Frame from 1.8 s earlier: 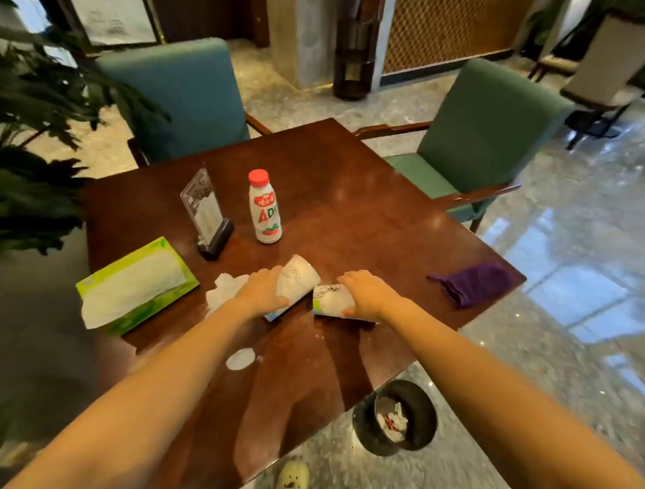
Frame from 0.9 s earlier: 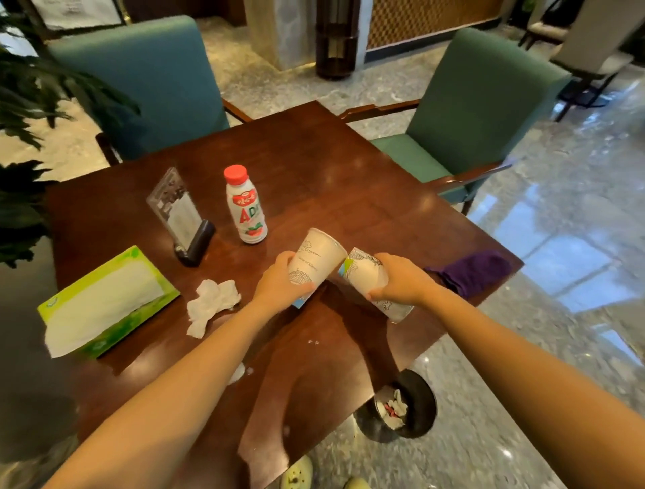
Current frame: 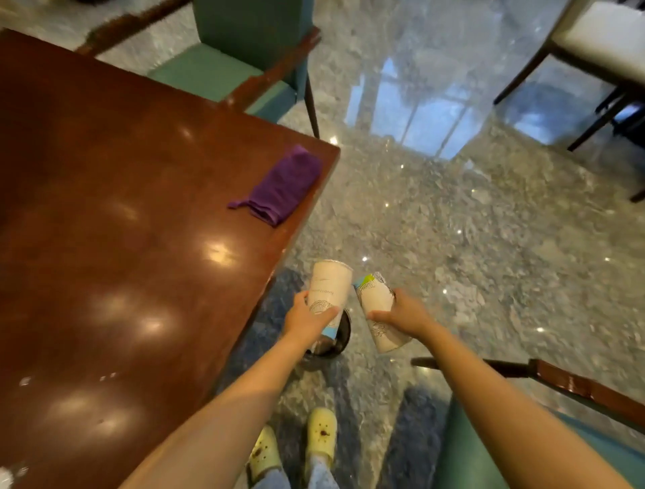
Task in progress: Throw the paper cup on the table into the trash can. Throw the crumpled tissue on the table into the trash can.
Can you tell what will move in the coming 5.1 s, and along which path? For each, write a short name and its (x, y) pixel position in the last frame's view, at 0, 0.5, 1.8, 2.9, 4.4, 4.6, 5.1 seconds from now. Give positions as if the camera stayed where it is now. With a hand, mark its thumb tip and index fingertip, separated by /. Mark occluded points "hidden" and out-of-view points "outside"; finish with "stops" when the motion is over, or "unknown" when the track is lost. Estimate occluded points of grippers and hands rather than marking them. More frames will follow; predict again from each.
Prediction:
white paper cup with blue patch: (329, 292) (315, 317) (320, 345) stops
white paper cup with green patch: (381, 312) (349, 328) (315, 326) stops
crumpled white tissue: outside outside outside outside outside outside (192, 250)
left hand: (337, 307)/(310, 293) (315, 332)/(303, 316) (316, 342)/(306, 330) outside outside outside (168, 250)/(176, 249)
right hand: (367, 317)/(383, 300) (350, 336)/(358, 312) (331, 343)/(336, 316) outside outside outside (171, 266)/(167, 230)

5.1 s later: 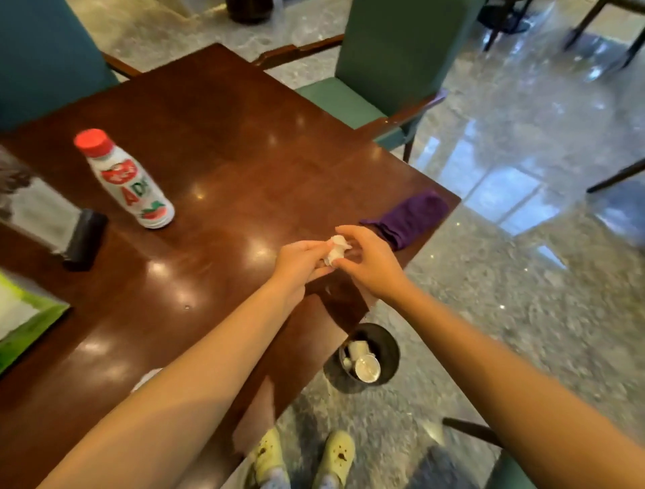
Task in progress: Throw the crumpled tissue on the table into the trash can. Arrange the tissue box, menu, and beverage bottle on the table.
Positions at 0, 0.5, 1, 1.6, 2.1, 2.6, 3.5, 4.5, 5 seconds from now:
crumpled white tissue: (337, 249) (416, 306) (389, 333) (379, 348) (379, 348) (379, 348) hidden hidden hidden
green tissue box: (22, 318) (22, 318) (22, 318) (22, 318) (22, 318) (22, 318) (3, 322) (28, 329) outside
left hand: (331, 245)/(333, 246) (400, 283)/(395, 253) (400, 283)/(392, 255) (401, 289)/(392, 255) (390, 288)/(385, 263) (306, 259)/(299, 240) outside outside outside
right hand: (332, 258)/(334, 229) (414, 306)/(416, 306) (392, 333)/(398, 326) (386, 349)/(394, 328) (406, 299)/(408, 280) (342, 246)/(342, 225) outside (9, 324)/outside outside

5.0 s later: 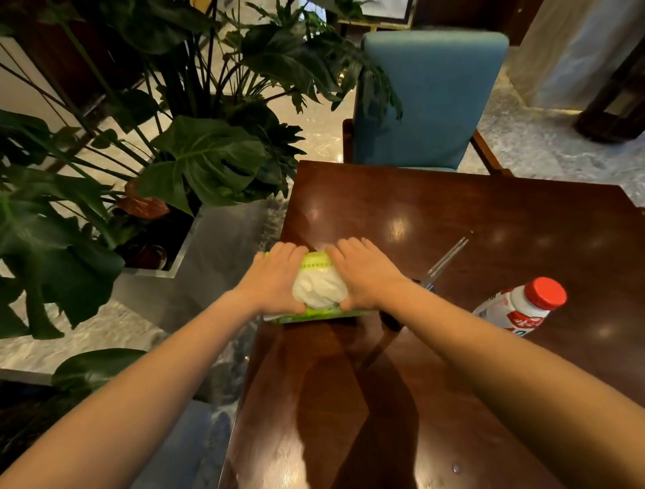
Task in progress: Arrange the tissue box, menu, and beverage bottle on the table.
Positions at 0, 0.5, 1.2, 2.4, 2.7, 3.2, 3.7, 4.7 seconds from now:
green tissue box: (317, 287) (319, 235) (328, 233) stops
clear menu stand with black base: (433, 277) (433, 277) (433, 277) (428, 286) (424, 286) (415, 269) (401, 220) (396, 211)
white beverage bottle with red cap: (517, 310) (517, 310) (517, 310) (517, 310) (506, 316) (495, 301) (470, 239) (448, 233)
left hand: (306, 307)/(306, 254) (307, 248)/(313, 206) (349, 231)/(342, 197) (457, 243)/(448, 238) (454, 242)/(447, 238) (438, 222)/(434, 218) (429, 185)/(431, 180) (460, 234)/(457, 215)
right hand: (337, 303)/(327, 247) (335, 247)/(333, 205) (370, 250)/(363, 214) (531, 316)/(530, 264) (520, 336)/(510, 294) (501, 312)/(500, 277) (472, 244)/(481, 215) (485, 264)/(502, 244)

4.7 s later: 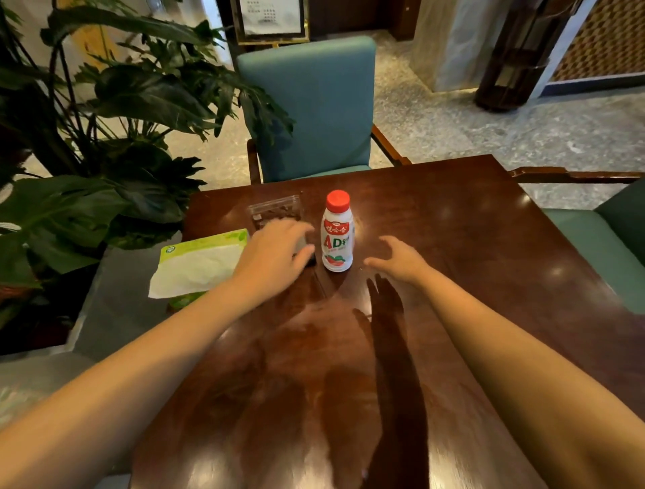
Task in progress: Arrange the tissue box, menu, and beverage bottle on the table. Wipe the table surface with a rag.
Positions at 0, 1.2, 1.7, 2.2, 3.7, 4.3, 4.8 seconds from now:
purple rag: hidden outside outside outside (458, 334) (348, 330) (256, 346)
left hand: (311, 243)/(310, 224) outside outside outside (298, 384)/(276, 350) (293, 382)/(274, 348) (230, 448)/(210, 404)
right hand: (363, 261)/(381, 237) outside outside outside (421, 337)/(424, 302) (312, 337)/(319, 301) (218, 364)/(223, 323)

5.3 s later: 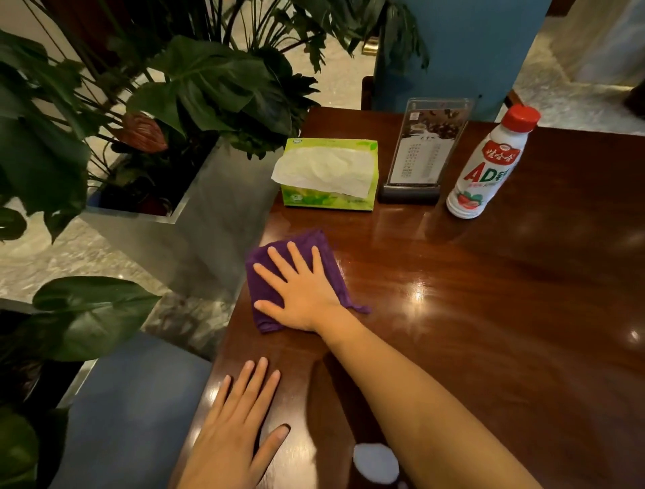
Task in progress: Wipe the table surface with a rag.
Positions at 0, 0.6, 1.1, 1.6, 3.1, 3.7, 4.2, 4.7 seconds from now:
purple rag: (296, 281) (406, 336) (551, 371) outside (264, 429) outside outside outside
left hand: (286, 411)/(273, 379) (294, 482)/(265, 421) outside/(263, 418) outside/(264, 416) outside outside outside outside
right hand: (257, 302)/(257, 263) (379, 363)/(361, 320) (511, 375)/(507, 331) (539, 470)/(568, 427) (224, 475)/(216, 410) outside outside outside

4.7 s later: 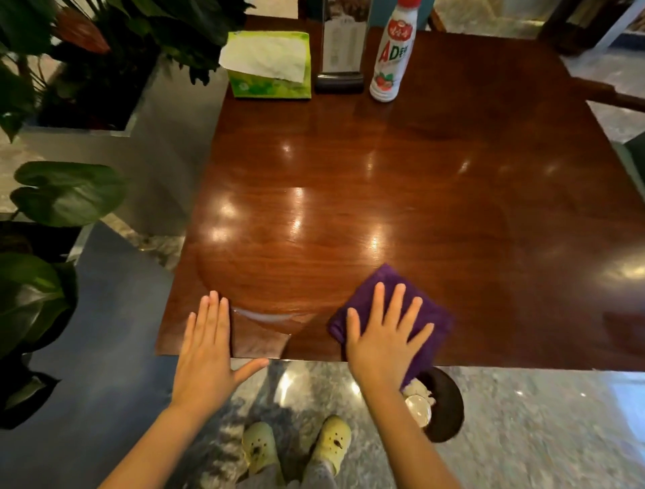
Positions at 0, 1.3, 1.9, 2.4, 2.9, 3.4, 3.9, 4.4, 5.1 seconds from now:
purple rag: (391, 326) (216, 285) (227, 282) (216, 199) (222, 282) (228, 209) (222, 291) (234, 323) (373, 288)
left hand: (268, 358)/(220, 300) (183, 303)/(146, 271) (221, 242)/(219, 229) (185, 218)/(185, 197) (193, 276)/(185, 259) (191, 333)/(154, 304) (193, 356)/(151, 310) (188, 355)/(146, 308) (216, 362)/(189, 308)
right hand: (349, 312)/(377, 293) (218, 252)/(222, 222) (254, 253)/(256, 247) (249, 201)/(244, 190) (230, 282)/(214, 260) (214, 226)/(204, 203) (211, 323)/(200, 294) (225, 353)/(208, 327) (356, 308)/(352, 282)

